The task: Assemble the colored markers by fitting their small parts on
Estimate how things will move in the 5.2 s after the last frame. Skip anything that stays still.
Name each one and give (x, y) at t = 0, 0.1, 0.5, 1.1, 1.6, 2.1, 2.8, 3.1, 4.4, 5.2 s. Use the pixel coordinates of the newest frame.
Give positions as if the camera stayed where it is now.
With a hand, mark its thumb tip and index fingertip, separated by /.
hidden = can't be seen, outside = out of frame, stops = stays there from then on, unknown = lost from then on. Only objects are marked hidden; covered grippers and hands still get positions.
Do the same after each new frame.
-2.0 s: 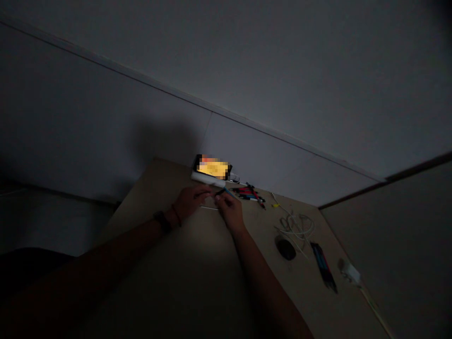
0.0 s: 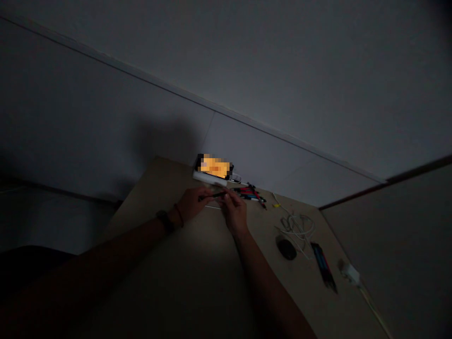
black pen grip section: (215, 195) (215, 195) (214, 197) (214, 199) (212, 202) (214, 200) (213, 201) (208, 188) (212, 194) (210, 195)
thin white ink refill: (214, 207) (214, 207) (214, 207) (214, 207) (214, 207) (214, 207) (214, 207) (214, 207) hidden (237, 193)
right hand: (225, 195)/(220, 189) (225, 195)/(220, 190) (224, 194)/(222, 200) (225, 193)/(224, 206) (223, 194)/(223, 209) (224, 193)/(224, 208) (223, 194)/(223, 209) (212, 199)/(215, 205) (220, 198)/(216, 196) (235, 189)/(227, 195)

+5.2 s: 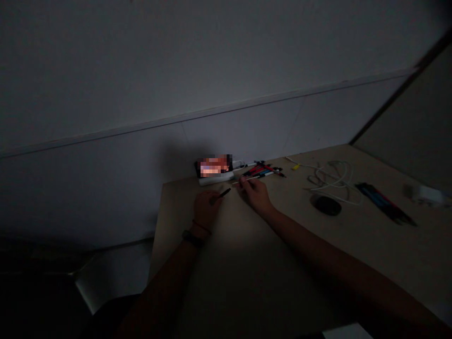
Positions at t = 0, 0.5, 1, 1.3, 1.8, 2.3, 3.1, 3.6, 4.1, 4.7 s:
thin white ink refill: (244, 181) (242, 183) (243, 181) (241, 184) (242, 183) (241, 182) (239, 185) (237, 188) (234, 189) (233, 190)
right hand: (241, 178)/(238, 186) (237, 181)/(235, 190) (241, 177)/(237, 185) (236, 182)/(233, 190) (236, 184)/(229, 192) (236, 183)/(231, 194) (232, 188)/(232, 200) (243, 180)/(234, 179) (238, 182)/(233, 189) (238, 182)/(234, 190)

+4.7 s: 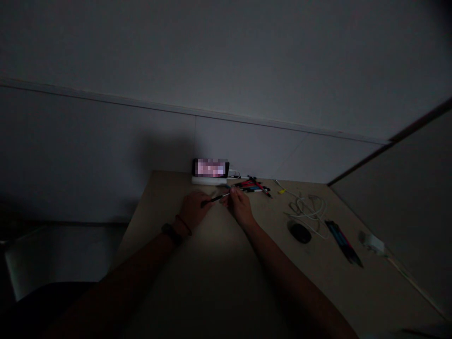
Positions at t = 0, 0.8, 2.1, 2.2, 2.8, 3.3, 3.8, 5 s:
thin white ink refill: (226, 195) (225, 196) (219, 190) stops
right hand: (231, 189)/(224, 196) (230, 190)/(223, 198) (231, 190)/(220, 197) (229, 191)/(219, 198) (227, 192)/(219, 203) stops

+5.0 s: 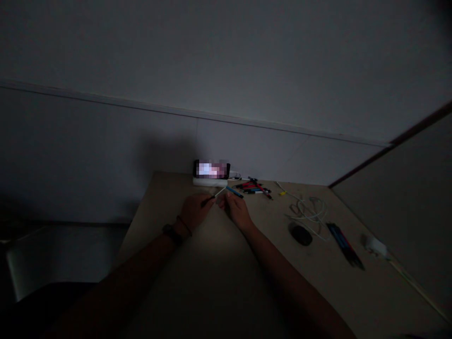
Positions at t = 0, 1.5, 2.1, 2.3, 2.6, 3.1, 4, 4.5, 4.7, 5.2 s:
black pen grip section: (209, 199) (204, 194) (198, 194) (199, 194) (199, 195) (203, 197) (208, 203) stops
thin white ink refill: (220, 191) (216, 192) (210, 192) (212, 193) (212, 193) (213, 197) hidden hidden hidden hidden
blue pen barrel: (235, 192) (232, 194) (231, 191) (228, 193) (227, 193) (224, 197) (221, 200) stops
left hand: (215, 200)/(215, 202) (210, 197)/(211, 194) (202, 195)/(203, 193) (202, 196)/(204, 195) (203, 197)/(204, 196) (206, 199)/(207, 198) (214, 205)/(215, 205) stops
right hand: (227, 193)/(220, 206) (233, 196)/(233, 195) (235, 190)/(233, 193) (233, 192)/(231, 195) (231, 192)/(230, 195) (228, 195)/(228, 198) (223, 198)/(225, 202) (224, 199)/(225, 202) (223, 199)/(225, 203) (225, 195)/(225, 208)

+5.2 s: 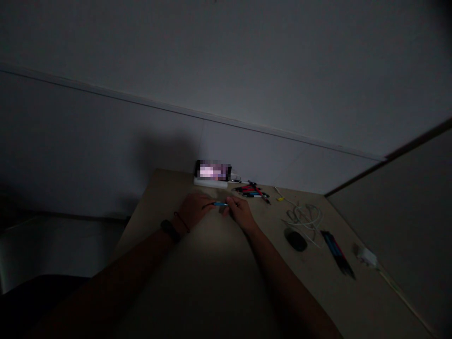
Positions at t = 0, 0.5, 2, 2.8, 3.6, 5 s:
right hand: (226, 197)/(224, 210) (226, 197)/(226, 202) (226, 196)/(228, 203) (226, 197)/(227, 200) (226, 196)/(227, 206) (228, 196)/(228, 211)

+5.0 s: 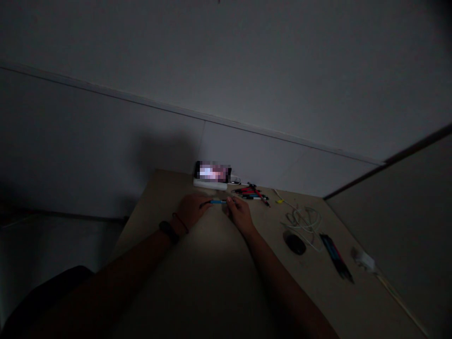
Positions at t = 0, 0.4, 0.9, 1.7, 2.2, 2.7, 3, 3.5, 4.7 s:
right hand: (227, 198)/(228, 213) (226, 198)/(227, 206) (228, 197)/(229, 205) (227, 198)/(230, 207) (226, 198)/(232, 211) (226, 198)/(230, 211) (225, 198)/(229, 210) (232, 194)/(232, 209) (238, 193)/(235, 206)

